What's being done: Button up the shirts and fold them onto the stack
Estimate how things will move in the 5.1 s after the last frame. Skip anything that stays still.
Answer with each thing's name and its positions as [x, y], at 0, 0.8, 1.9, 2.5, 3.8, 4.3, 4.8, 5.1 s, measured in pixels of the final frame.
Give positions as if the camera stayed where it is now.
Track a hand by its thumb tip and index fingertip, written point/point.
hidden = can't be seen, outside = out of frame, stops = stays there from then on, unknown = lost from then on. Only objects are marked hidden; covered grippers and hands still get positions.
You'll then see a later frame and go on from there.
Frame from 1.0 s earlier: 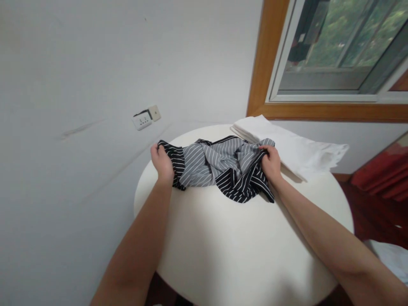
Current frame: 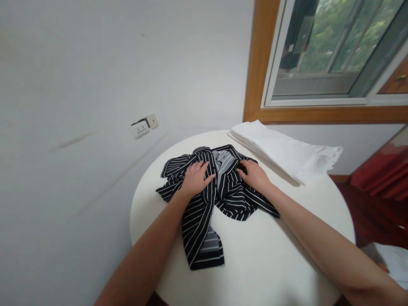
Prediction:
black shirt with white stripes: [214, 194] [212, 211] [221, 212] [223, 209] [230, 225] [230, 223] [229, 222] [233, 220]
left hand: [213, 174]/[208, 164] [184, 167]/[174, 171] [186, 159]/[186, 153] [191, 158]/[195, 152] [205, 172]/[193, 168] [209, 175]/[203, 165] [191, 167]/[187, 163] [172, 165]/[171, 159]
right hand: [238, 169]/[239, 164] [248, 162]/[250, 161] [259, 154]/[257, 150] [238, 154]/[241, 158] [259, 208]/[256, 204] [220, 171]/[221, 161] [219, 172]/[219, 166] [226, 168]/[228, 163]

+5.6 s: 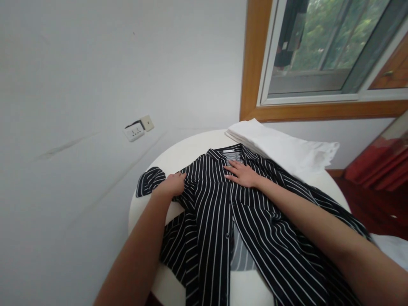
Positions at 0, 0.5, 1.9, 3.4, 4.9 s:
black shirt with white stripes: [235, 223] [230, 229] [232, 227] [240, 231] [239, 228]
left hand: [180, 182]/[186, 176] [209, 177]/[213, 170] [218, 183]/[215, 173] [221, 171]/[223, 170] [222, 177]/[221, 178]
right hand: [225, 177]/[224, 168] [225, 178]/[222, 171] [228, 186]/[225, 174] [231, 174]/[224, 170] [227, 172]/[230, 171]

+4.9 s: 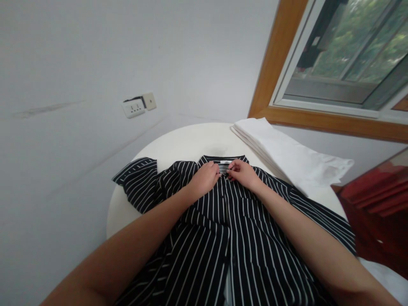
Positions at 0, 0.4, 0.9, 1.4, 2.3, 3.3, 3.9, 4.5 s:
right hand: [226, 170]/[229, 169] [225, 170]/[225, 167] [226, 169]/[223, 167] [226, 171]/[224, 167] [226, 174]/[223, 176] [223, 174]/[223, 174] stops

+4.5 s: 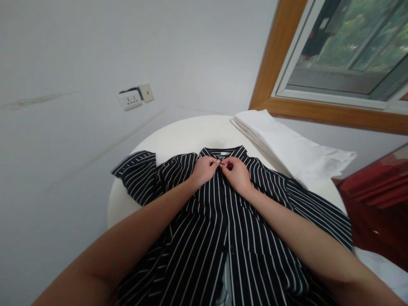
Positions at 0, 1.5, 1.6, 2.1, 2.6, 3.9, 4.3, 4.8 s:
black shirt with white stripes: [228, 228] [228, 227] [227, 228] [227, 222] [225, 221] stops
left hand: [219, 161]/[220, 169] [218, 161]/[215, 163] [214, 158]/[213, 159] [214, 158]/[213, 150] [211, 150]/[213, 145] [218, 161]/[216, 164] stops
right hand: [223, 165]/[222, 166] [224, 158]/[226, 169] [228, 155]/[230, 165] [227, 162]/[231, 152] [227, 153]/[228, 146] [222, 161]/[222, 161] stops

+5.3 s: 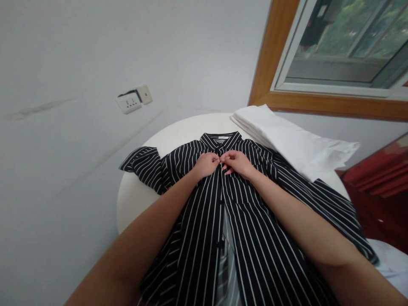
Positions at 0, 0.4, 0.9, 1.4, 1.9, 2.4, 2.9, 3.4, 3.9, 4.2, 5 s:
black shirt with white stripes: [228, 216] [228, 216] [229, 216] [228, 215] [229, 216] [228, 216] [229, 216] [229, 214] [229, 205] [227, 201] [226, 203]
left hand: [218, 161]/[221, 163] [218, 161]/[220, 163] [216, 158]/[219, 165] [217, 156]/[218, 163] [220, 157]/[219, 163] [210, 152]/[209, 152] [209, 154]/[206, 147] [218, 159]/[219, 153] [216, 152]/[215, 145] [214, 149]/[214, 143] [216, 163]/[218, 163]
right hand: [223, 160]/[222, 159] [223, 160]/[224, 161] [222, 161]/[223, 162] [222, 161]/[221, 160] [222, 153]/[223, 160] [231, 146]/[230, 152] [232, 154]/[238, 146] unknown

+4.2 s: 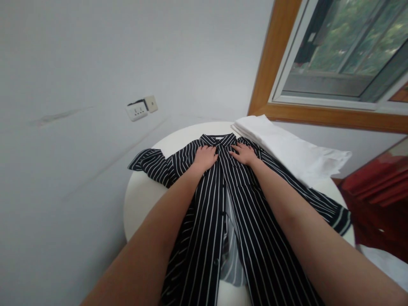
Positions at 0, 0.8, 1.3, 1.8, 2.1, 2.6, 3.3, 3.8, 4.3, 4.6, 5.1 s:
left hand: [217, 154]/[216, 149] [219, 168]/[220, 167] [220, 167]/[218, 170] [219, 166]/[219, 170] [220, 167]/[220, 170] [219, 167]/[220, 169] [221, 163]/[219, 172] [218, 165]/[218, 172] [218, 165]/[218, 173] [219, 165]/[218, 170] [214, 163]/[213, 159]
right hand: [230, 151]/[232, 146] [227, 170]/[226, 170] [223, 165]/[225, 165] [224, 166]/[225, 167] [224, 166]/[224, 167] [224, 167]/[225, 168] [223, 167]/[223, 169] [221, 169]/[223, 169] [221, 163]/[222, 165] [222, 161]/[223, 167] [228, 160]/[228, 159]

